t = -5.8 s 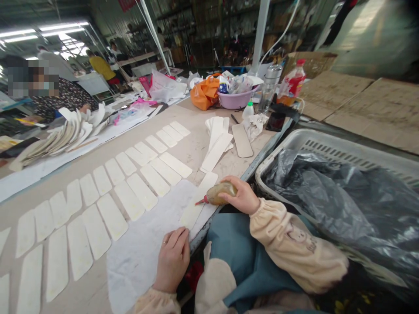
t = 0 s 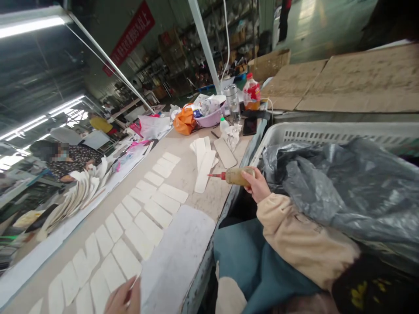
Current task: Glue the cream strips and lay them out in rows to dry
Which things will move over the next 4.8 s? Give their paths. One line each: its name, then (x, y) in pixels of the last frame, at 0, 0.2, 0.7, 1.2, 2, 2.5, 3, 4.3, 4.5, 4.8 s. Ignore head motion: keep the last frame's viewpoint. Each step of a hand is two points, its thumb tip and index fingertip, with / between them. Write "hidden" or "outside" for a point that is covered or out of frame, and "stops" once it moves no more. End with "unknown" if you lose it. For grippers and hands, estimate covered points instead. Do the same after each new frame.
glue squeeze bottle with red nozzle: (238, 176) (240, 175) (243, 171) (243, 174) (217, 205) hidden hidden (197, 221) (206, 207) (217, 190)
cream strip: (205, 172) (205, 172) (206, 168) (197, 175) (203, 231) (203, 231) (201, 231) (189, 227) stops
right hand: (243, 173)/(246, 170) (247, 171)/(249, 169) (250, 167)/(251, 167) (248, 170)/(250, 171) (217, 202)/(220, 193) unknown

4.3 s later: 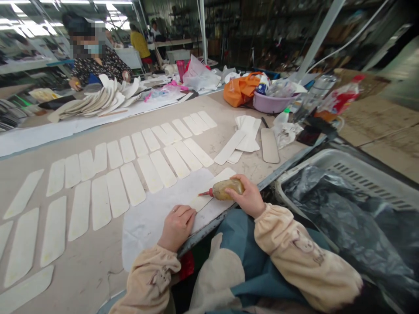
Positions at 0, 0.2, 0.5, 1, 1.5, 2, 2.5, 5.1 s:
glue squeeze bottle with red nozzle: (225, 189) (238, 182) (255, 174) (230, 191) (255, 176) (222, 194) (239, 190) hidden
right hand: (227, 189)/(231, 179) (240, 181)/(245, 173) (257, 173)/(263, 167) (233, 191)/(236, 180) (256, 175)/(262, 168) (224, 195)/(227, 182) (240, 190)/(243, 180) unknown

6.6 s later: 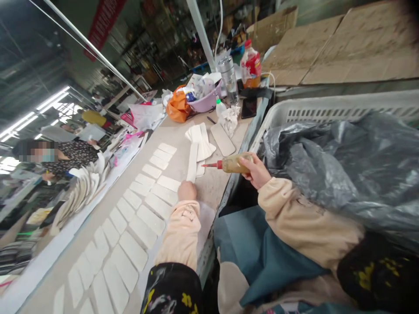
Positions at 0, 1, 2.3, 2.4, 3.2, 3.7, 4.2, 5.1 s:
glue squeeze bottle with red nozzle: (235, 164) (232, 164) (190, 228) (186, 231) (192, 215) (208, 188) (181, 239) (205, 201)
cream strip: (192, 162) (189, 163) (188, 235) (186, 240) (187, 236) (190, 229) (186, 242) (189, 229)
left hand: (191, 184)/(191, 187) (191, 182)/(192, 184) (182, 271)/(182, 262) stops
right hand: (239, 159)/(242, 157) (237, 160)/(239, 159) (189, 230)/(189, 214) (185, 235)/(184, 219) (191, 216)/(191, 205) (207, 188)/(210, 178) (180, 240)/(179, 224) (203, 201)/(204, 190)

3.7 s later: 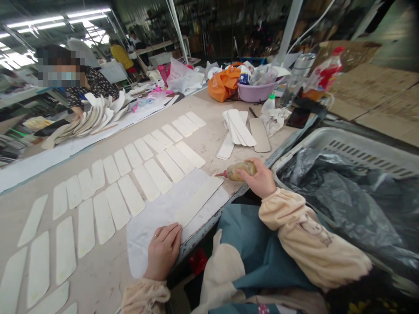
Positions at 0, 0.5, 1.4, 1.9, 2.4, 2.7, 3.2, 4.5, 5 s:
glue squeeze bottle with red nozzle: (240, 171) (199, 204) (234, 181) (214, 194) (239, 175) (233, 182) (239, 168) hidden hidden
cream strip: (198, 201) (189, 211) (198, 200) (197, 201) (198, 201) (198, 200) (199, 200) (175, 215) (115, 246)
left hand: (179, 233)/(182, 227) (180, 233)/(183, 228) (180, 232)/(182, 227) (180, 232)/(183, 228) (181, 232)/(183, 228) (182, 232)/(183, 228) (182, 231)/(183, 227) (147, 248)/(153, 245) (82, 281)/(88, 284)
right hand: (240, 170)/(245, 162) (199, 204)/(202, 190) (233, 180)/(237, 170) (213, 195)/(216, 182) (237, 175)/(242, 165) (233, 181)/(236, 172) (238, 168)/(243, 159) unknown

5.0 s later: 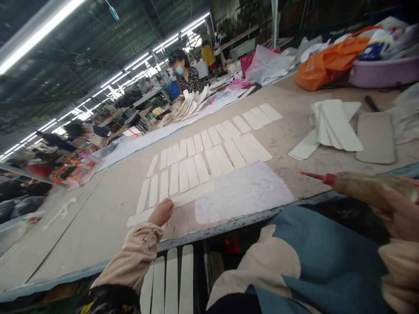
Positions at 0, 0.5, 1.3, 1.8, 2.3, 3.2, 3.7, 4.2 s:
glue squeeze bottle with red nozzle: hidden (379, 182) outside outside outside (271, 190) (282, 182) (308, 172)
cream strip: (190, 195) (201, 190) hidden hidden hidden (195, 193) stops
cream strip: (306, 145) (306, 145) (308, 141) (315, 138) (303, 148) (254, 191) stops
left hand: (172, 206)/(174, 209) (190, 188)/(191, 190) (302, 153)/(297, 156) (306, 156)/(298, 157) (285, 162)/(279, 163) (238, 213)/(242, 208) stops

